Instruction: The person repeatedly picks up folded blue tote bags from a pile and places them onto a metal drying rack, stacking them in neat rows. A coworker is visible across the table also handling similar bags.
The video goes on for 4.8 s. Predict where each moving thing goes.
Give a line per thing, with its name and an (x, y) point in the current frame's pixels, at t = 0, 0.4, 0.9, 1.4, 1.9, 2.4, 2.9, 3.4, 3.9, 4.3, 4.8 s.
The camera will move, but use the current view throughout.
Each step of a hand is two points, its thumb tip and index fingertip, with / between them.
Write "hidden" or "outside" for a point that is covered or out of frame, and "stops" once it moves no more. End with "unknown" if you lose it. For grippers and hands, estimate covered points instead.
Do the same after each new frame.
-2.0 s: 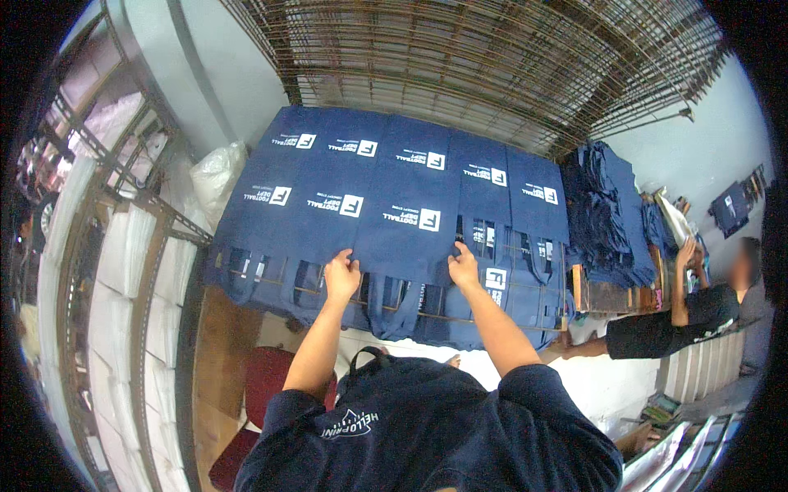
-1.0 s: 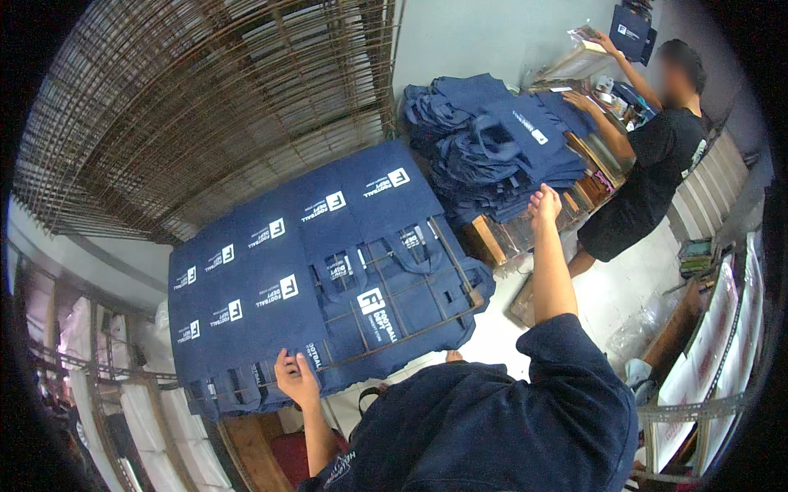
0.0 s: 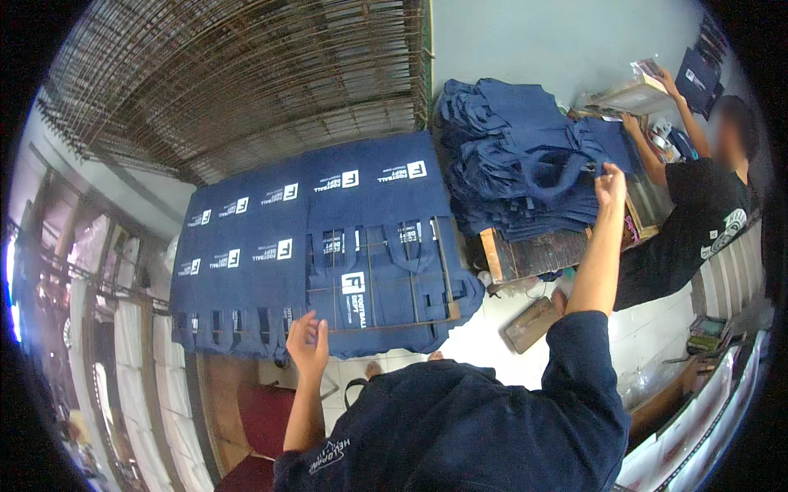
navy tote bag with white logo: (579, 150) (545, 187) (297, 208) (344, 248) (342, 249) (343, 250) (340, 252) stops
left hand: (321, 325)/(312, 316) (349, 327)/(343, 311) (306, 292)/(332, 280) (312, 288)/(304, 275) (308, 290)/(302, 279) (309, 291)/(303, 280) (308, 293)/(301, 282) (288, 340)/(278, 330) (279, 340)/(273, 330) (327, 349)/(320, 339) (336, 364)/(329, 355)
right hand: (602, 161)/(604, 161) (554, 136)/(545, 110) (331, 194)/(314, 157) (394, 263)/(402, 240) (391, 263)/(401, 243) (393, 262)/(403, 244) (390, 260)/(402, 245) (497, 378)/(501, 370) (497, 332)/(506, 329) (578, 228)/(575, 228) (562, 151)/(556, 160)

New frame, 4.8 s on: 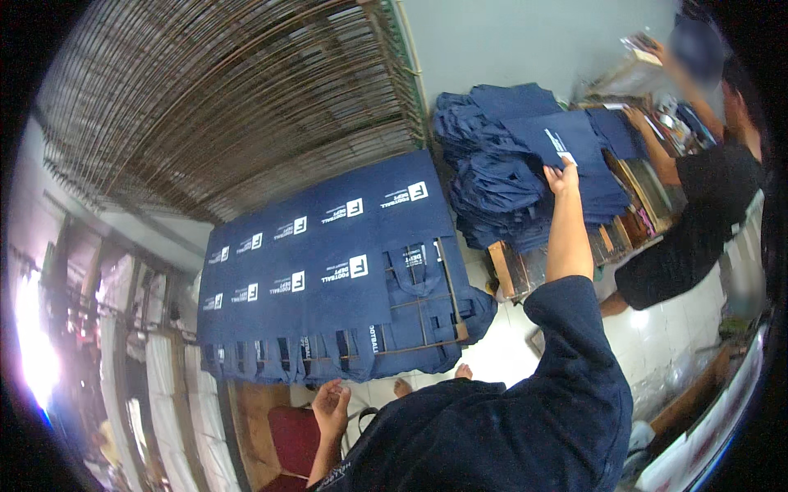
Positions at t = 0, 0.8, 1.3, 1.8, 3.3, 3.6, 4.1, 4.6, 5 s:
navy tote bag with white logo: (554, 140) (566, 161) (391, 254) (423, 266) stops
left hand: (349, 391)/(343, 382) (378, 368)/(371, 356) (403, 342)/(420, 326) (395, 308)/(384, 291) (392, 315)/(383, 300) (390, 317)/(381, 300) (374, 334)/(361, 319) (359, 362)/(350, 352) (361, 373)/(352, 363)
right hand: (565, 154)/(561, 163) (572, 119)/(553, 96) (444, 231)/(409, 199) (475, 267)/(473, 244) (471, 273)/(473, 255) (471, 271)/(472, 254) (488, 274)/(492, 257) (608, 193)/(601, 194) (569, 157)/(563, 158)

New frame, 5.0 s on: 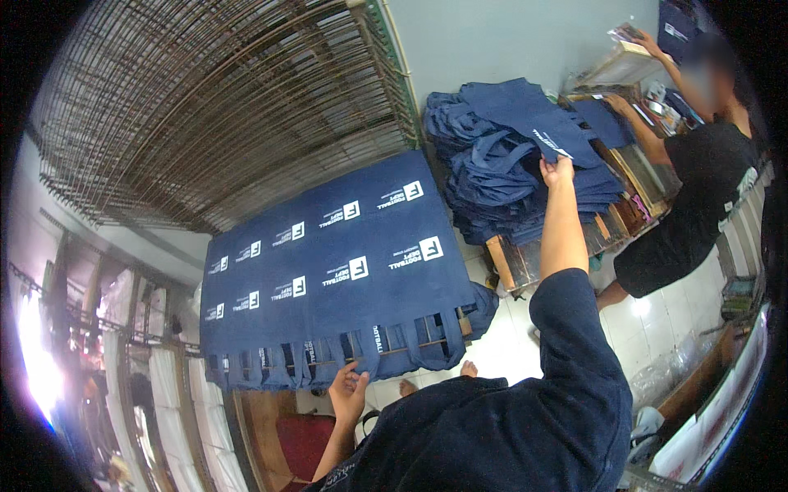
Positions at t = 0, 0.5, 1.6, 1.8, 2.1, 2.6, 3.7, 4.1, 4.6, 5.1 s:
navy tote bag with white logo: (542, 133) (539, 144) (203, 319) (177, 336) (207, 358) (233, 356) stops
left hand: (366, 375)/(357, 365) (463, 345)/(458, 298) (157, 308)/(158, 304) (140, 345)/(139, 342) (187, 380)/(185, 381) (223, 383)/(214, 384) (232, 442)/(224, 443) (291, 413)/(286, 412) (362, 420)/(355, 418) (361, 417)/(354, 414)
right hand: (558, 149)/(553, 151) (542, 117)/(536, 118) (269, 321)/(266, 304) (233, 337)/(231, 321) (245, 352)/(244, 338) (261, 350)/(266, 330) (439, 289)/(452, 269) (529, 290)/(536, 282) (546, 267)/(551, 263) (582, 198)/(582, 197)

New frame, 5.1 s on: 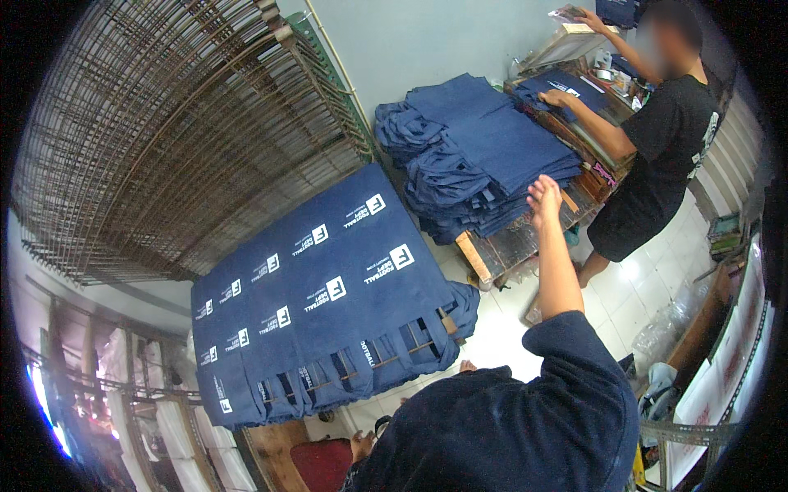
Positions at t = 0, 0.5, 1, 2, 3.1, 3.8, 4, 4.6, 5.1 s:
navy tote bag with white logo: hidden (505, 109) (481, 130) (245, 324) (261, 387) stops
left hand: (371, 432)/(364, 431) (368, 447)/(362, 446) (328, 414)/(321, 412) (189, 322)/(197, 306) (260, 408)/(246, 411) (258, 412)/(246, 414) (257, 413)/(245, 415) (254, 417)/(242, 422) (335, 455)/(324, 454)
right hand: (542, 177)/(542, 176) (538, 128)/(527, 141) (492, 105)/(501, 89) (289, 245)/(283, 227) (314, 326)/(308, 313) (314, 330)/(310, 321) (316, 330)/(312, 321) (325, 331)/(324, 322) (476, 226)/(480, 221)

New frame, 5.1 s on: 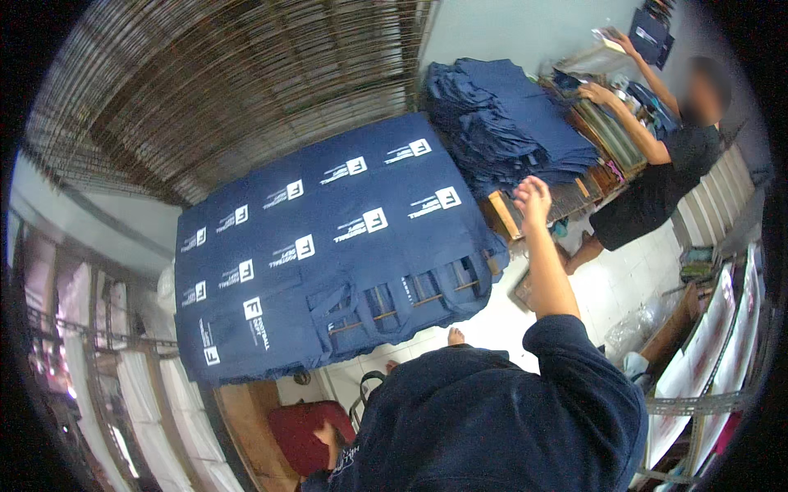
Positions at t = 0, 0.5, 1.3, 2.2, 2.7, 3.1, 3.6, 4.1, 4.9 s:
navy tote bag with white logo: hidden (521, 133) (578, 166) (370, 169) (294, 231) (297, 274) (332, 308) (327, 307) (338, 308)
left hand: (328, 417)/(314, 416) (324, 395)/(312, 395) (401, 176)/(439, 178) outside (168, 236)/(171, 221) (240, 319)/(233, 302) (299, 348)/(283, 341) stops
right hand: (526, 180)/(527, 177) (531, 151)/(536, 150) (593, 136)/(543, 50) (441, 255)/(388, 267) (470, 181)/(464, 161) (458, 202)/(449, 184) (443, 232)/(441, 219) (437, 237)/(435, 223) (447, 248)/(448, 237)

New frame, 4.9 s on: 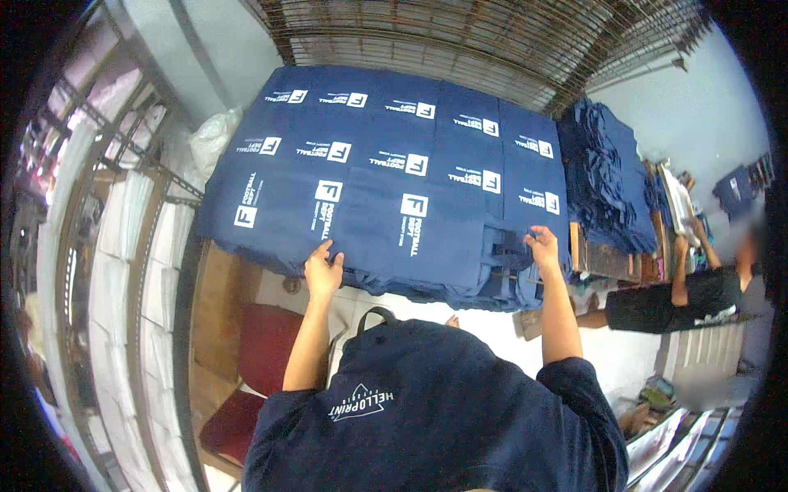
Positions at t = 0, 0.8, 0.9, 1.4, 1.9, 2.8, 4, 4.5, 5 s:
navy tote bag with white logo: hidden hidden hidden hidden hidden (632, 183) (689, 266) (659, 183) (629, 185)
left hand: (341, 256)/(329, 243) (329, 256)/(313, 241) (323, 256)/(304, 244) (346, 358)/(340, 360) (394, 332)/(382, 327) (373, 366)/(357, 364) (631, 205)/(643, 226) (685, 178)/(688, 155) (651, 165)/(651, 128)
right hand: (526, 237)/(531, 229) (524, 234)/(532, 228) (536, 234)/(544, 229) (560, 321)/(559, 318) (583, 272)/(588, 267) (626, 183)/(619, 185) (743, 247)/(738, 246) (653, 294)/(637, 263) (595, 238)/(579, 243)

